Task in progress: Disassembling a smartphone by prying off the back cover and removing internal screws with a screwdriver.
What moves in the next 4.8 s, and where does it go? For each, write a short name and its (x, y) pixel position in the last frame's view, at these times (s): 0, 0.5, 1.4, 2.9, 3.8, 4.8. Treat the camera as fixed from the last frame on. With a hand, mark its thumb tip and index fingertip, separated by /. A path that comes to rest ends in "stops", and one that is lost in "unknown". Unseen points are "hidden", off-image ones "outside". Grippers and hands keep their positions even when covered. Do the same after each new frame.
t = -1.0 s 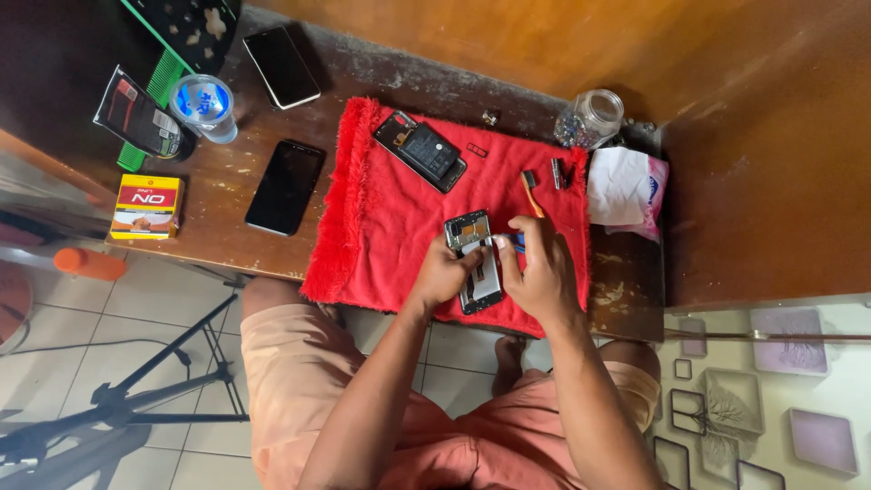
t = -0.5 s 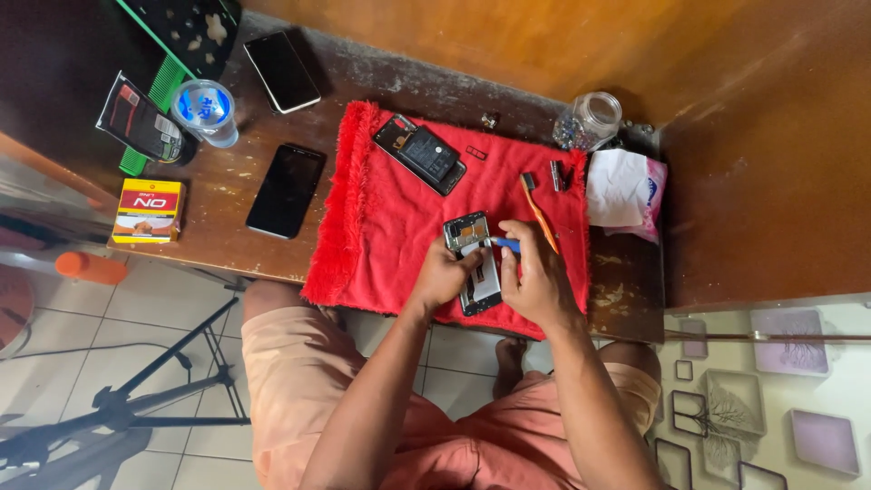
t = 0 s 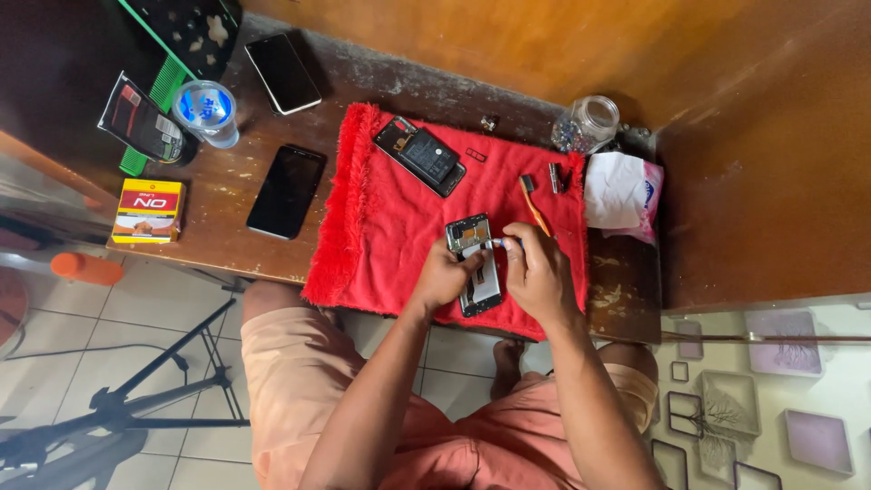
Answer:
blue-handled screwdriver: (508, 244) (512, 243) (516, 245) (508, 247) (518, 247) (536, 227)
right hand: (508, 242)/(504, 230) (510, 247)/(506, 231) (512, 250)/(512, 240) (518, 241)/(514, 230) (500, 244)/(514, 227) (534, 224)/(538, 220)

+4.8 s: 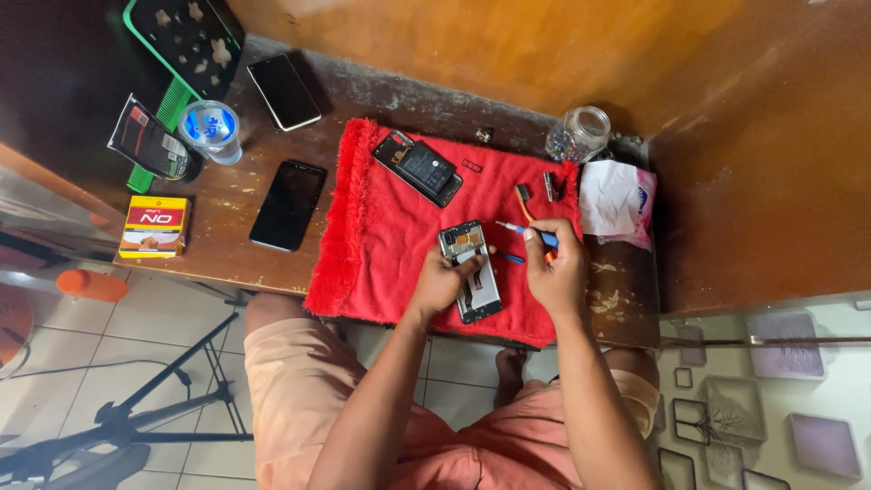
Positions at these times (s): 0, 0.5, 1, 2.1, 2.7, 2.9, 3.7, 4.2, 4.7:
blue-handled screwdriver: (532, 234) (508, 208) hidden (538, 263) (569, 238) (563, 240) (573, 257) (508, 261) (508, 265)
orange toothbrush: (531, 218) (531, 218) (531, 218) (531, 218) (531, 218) (537, 221) (553, 238) stops
thin blue pry tool: (512, 257) (512, 257) (512, 257) (512, 257) (544, 234) (539, 240) (546, 251) stops
left hand: (490, 261)/(488, 251) (470, 248)/(468, 233) (475, 251)/(476, 234) (488, 255)/(484, 246) (489, 249)/(482, 244) (491, 250)/(484, 245) (489, 256)/(485, 247) (483, 252)/(484, 246) (478, 254)/(483, 254)
right hand: (530, 231)/(533, 227) (502, 212)/(508, 202) (507, 217)/(502, 184) (524, 253)/(518, 242) (543, 245)/(551, 247) (540, 252)/(549, 251) (548, 262)/(564, 240) (499, 256)/(500, 252) (497, 261)/(500, 256)

